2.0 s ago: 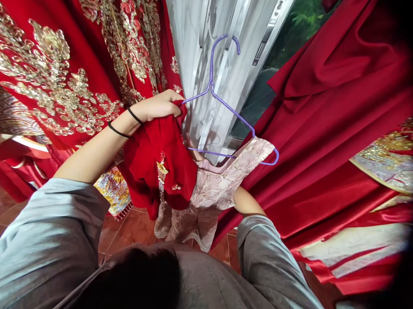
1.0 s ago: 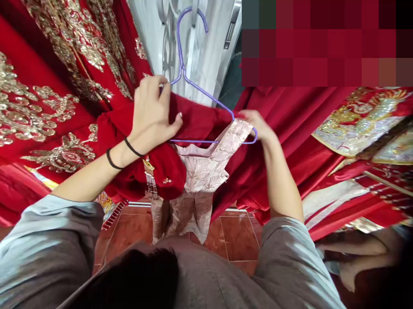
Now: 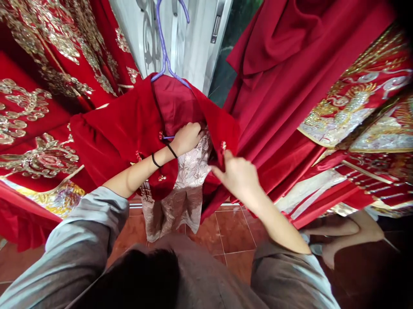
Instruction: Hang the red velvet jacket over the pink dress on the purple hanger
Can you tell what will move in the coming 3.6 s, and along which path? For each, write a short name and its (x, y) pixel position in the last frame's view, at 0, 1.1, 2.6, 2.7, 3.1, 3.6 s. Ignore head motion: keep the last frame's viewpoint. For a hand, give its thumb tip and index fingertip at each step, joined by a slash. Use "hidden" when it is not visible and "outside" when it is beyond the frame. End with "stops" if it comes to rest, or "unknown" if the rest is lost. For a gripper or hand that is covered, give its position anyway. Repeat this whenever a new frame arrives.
red velvet jacket: (158, 129) (173, 142) (172, 145) (174, 146) (171, 140) (170, 142)
pink floral dress: (187, 176) (152, 233) stops
left hand: (202, 131)/(203, 134) (156, 162)/(152, 173) (175, 152)/(177, 158) (162, 124)/(172, 143) (158, 156)/(156, 156) (149, 150)/(138, 153)
right hand: (220, 158)/(231, 151) (176, 167)/(176, 153) (168, 198)/(165, 195) (141, 179)/(137, 169) (145, 194)/(147, 178) (199, 197)/(198, 201)

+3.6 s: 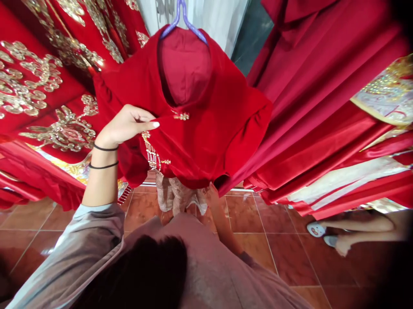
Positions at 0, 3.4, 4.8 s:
pink floral dress: (181, 196) (181, 163) hidden
left hand: (162, 126)/(152, 130) (102, 94)/(75, 63) unknown
right hand: (212, 180)/(210, 183) (266, 93)/(266, 89) unknown

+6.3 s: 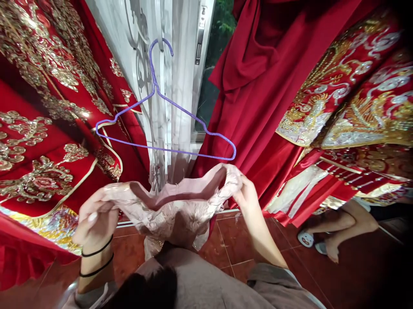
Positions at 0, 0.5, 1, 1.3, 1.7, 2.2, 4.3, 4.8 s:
red velvet jacket: hidden hidden hidden hidden hidden hidden (170, 234) (172, 189)
pink floral dress: (177, 219) (167, 211) (160, 203) (161, 194) (161, 188) (164, 185) (167, 182) (167, 182)
right hand: (232, 174)/(229, 171) (223, 139)/(223, 137) (216, 129)/(221, 129) (220, 130)/(223, 126) (217, 128)/(220, 124) (213, 133)/(208, 127) (170, 217)/(180, 224) (179, 164)/(193, 170)

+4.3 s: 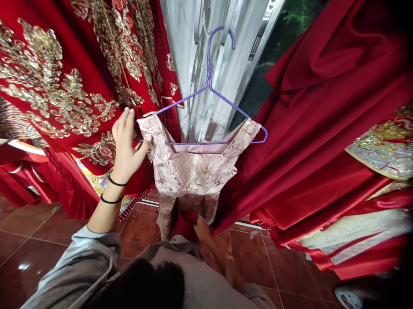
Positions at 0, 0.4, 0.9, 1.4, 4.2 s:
red velvet jacket: (186, 225) (201, 184) (199, 170) (231, 181) (131, 162)
left hand: (155, 142)/(140, 114) (191, 182)/(201, 158) (171, 172)/(169, 159) (150, 201)/(154, 191) (113, 129)/(113, 133)
right hand: (189, 210)/(197, 219) (213, 161)/(225, 171) (245, 124)/(254, 137) (312, 114)/(320, 117) (159, 104)/(162, 106)

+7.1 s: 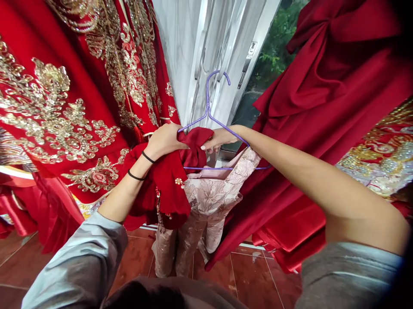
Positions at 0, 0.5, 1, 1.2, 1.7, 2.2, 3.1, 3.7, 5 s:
red velvet jacket: (165, 176) (163, 174) (166, 175) (169, 171) (170, 157) (169, 164) (192, 160) (191, 159) (194, 171)
left hand: (188, 146)/(180, 140) (190, 137)/(181, 139) unknown

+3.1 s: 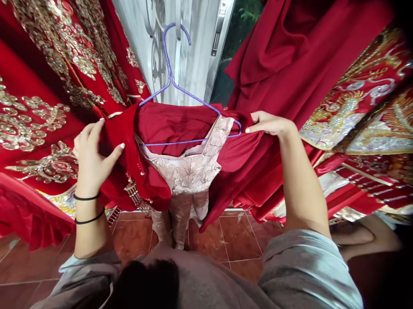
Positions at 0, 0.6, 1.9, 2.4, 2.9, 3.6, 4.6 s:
red velvet jacket: (165, 137) (165, 137) (170, 149) (169, 134) (168, 137) (165, 143) (164, 144)
left hand: (125, 147)/(103, 119) (127, 147)/(102, 120) (126, 141)/(96, 117) (135, 148)/(96, 119) (140, 171)/(137, 167) (173, 155)/(176, 155) (87, 88)/(106, 117)
right hand: (239, 126)/(241, 127) (233, 124)/(237, 127) (158, 168)/(154, 158) (214, 169)/(213, 157) (200, 181)/(197, 182) (227, 192)/(223, 191) (235, 103)/(218, 129)

